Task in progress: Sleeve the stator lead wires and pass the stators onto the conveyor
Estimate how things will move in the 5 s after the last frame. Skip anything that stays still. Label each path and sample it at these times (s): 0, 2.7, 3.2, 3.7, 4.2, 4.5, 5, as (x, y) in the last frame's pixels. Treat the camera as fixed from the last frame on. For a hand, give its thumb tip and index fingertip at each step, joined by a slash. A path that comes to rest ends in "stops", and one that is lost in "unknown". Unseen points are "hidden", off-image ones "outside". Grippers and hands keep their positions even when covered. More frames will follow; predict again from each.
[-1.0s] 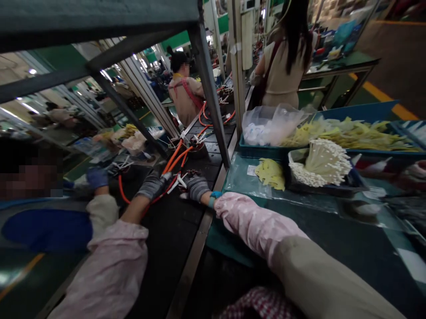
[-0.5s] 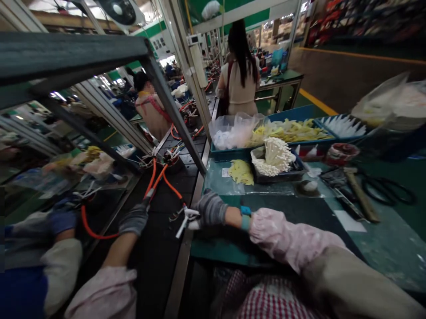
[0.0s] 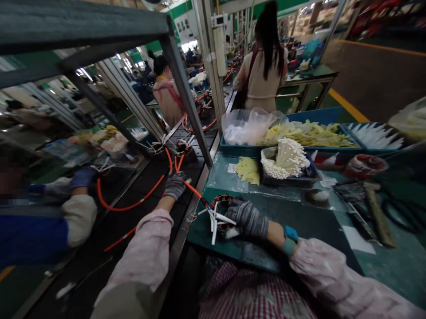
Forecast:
stator with orange cable and white sleeves: (223, 215) (236, 204) (240, 212) (242, 211) stops
left hand: (189, 179)/(189, 179) (182, 188)/(183, 179) (229, 220)/(237, 219) unknown
right hand: (221, 239)/(221, 222) (261, 232)/(249, 226) (253, 213)/(245, 207) unknown

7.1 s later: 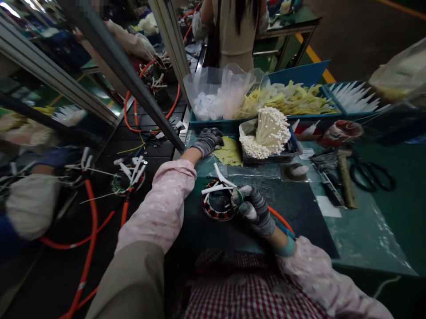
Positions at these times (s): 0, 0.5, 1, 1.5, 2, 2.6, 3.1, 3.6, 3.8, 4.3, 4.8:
stator with orange cable and white sleeves: (219, 201) (224, 202) (221, 199) (219, 200) (229, 220) (236, 219) (235, 220) (250, 212) (251, 209) (227, 193) (230, 194)
right hand: (237, 204)/(235, 197) (268, 179)/(254, 189) (240, 205)/(238, 200) (211, 212)/(210, 204) (227, 237)/(217, 230) (240, 224)/(233, 209) (243, 226)/(238, 206) (256, 226)/(247, 218) (252, 218)/(252, 194) (236, 197)/(226, 194) (242, 205)/(235, 197)

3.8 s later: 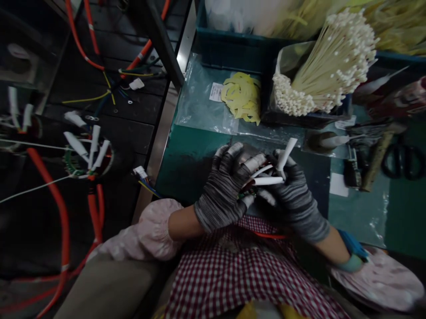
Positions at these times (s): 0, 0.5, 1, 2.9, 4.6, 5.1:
stator with orange cable and white sleeves: (260, 175) (234, 152) (237, 154) (238, 152) (231, 156) (234, 154)
white cable tie: hidden hidden hidden hidden (243, 162) (262, 158)
left hand: (254, 190)/(267, 157) (231, 167)/(234, 126) (226, 169)/(233, 165) (239, 175)/(237, 167) (238, 173)/(239, 169) (218, 163)/(224, 164)
right hand: (256, 183)/(263, 159) (246, 159)/(232, 153) (249, 169)/(245, 159) unknown

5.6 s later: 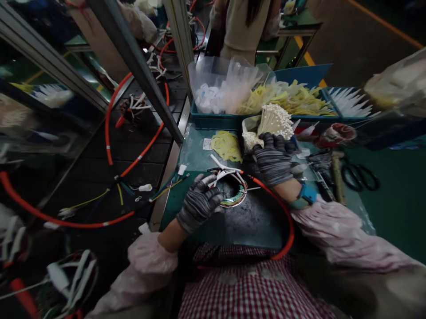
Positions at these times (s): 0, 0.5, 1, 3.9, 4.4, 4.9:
stator with orange cable and white sleeves: (230, 188) (231, 189) (230, 189) (227, 188) (232, 197) (239, 206)
small white glue bottle: (299, 168) (299, 168) (299, 168) (253, 216) (254, 235) (262, 233)
white cable tie: (252, 189) (253, 177) (252, 178) (249, 180) (257, 197) (267, 220)
white cable tie: hidden (273, 206) (243, 216) (227, 212) (236, 227) (248, 249)
left hand: (225, 202)/(223, 197) (227, 204)/(226, 202) (232, 210)/(227, 202) (220, 182)/(217, 170) unknown
right hand: (253, 153)/(250, 153) (280, 175)/(280, 168) (273, 229)/(258, 237) (252, 220)/(253, 208) (249, 239)/(244, 227) (255, 236)/(248, 226)

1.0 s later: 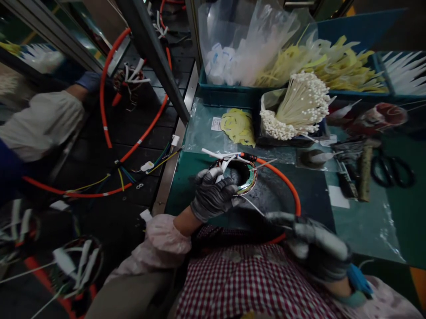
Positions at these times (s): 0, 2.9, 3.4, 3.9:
stator with orange cable and white sleeves: (238, 175) (235, 174) (241, 184) (248, 195)
small white glue bottle: (319, 159) (262, 205) (261, 223) (270, 223)
white cable tie: (264, 165) (261, 167) (269, 187) (279, 211)
white cable tie: (254, 206) (234, 198) (243, 215) (255, 237)
left hand: (239, 197)/(234, 189) (229, 168)/(225, 154) unknown
right hand: (288, 223)/(268, 228) (261, 209)/(263, 197) (256, 227)/(251, 215) (263, 226)/(256, 215)

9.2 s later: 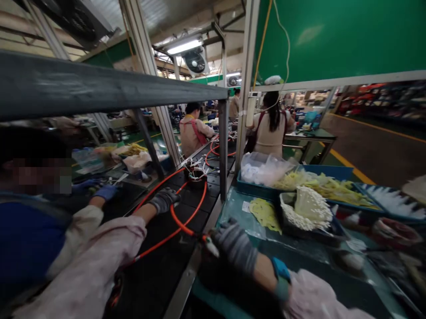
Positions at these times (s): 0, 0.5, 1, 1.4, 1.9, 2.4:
stator with orange cable and white sleeves: (218, 244) (253, 262) (267, 260) (267, 269) (266, 278) (264, 275)
right hand: (207, 242)/(214, 241) (266, 294)/(255, 272) (318, 306)/(305, 273) (276, 289)/(268, 272) (294, 298)/(283, 302) unknown

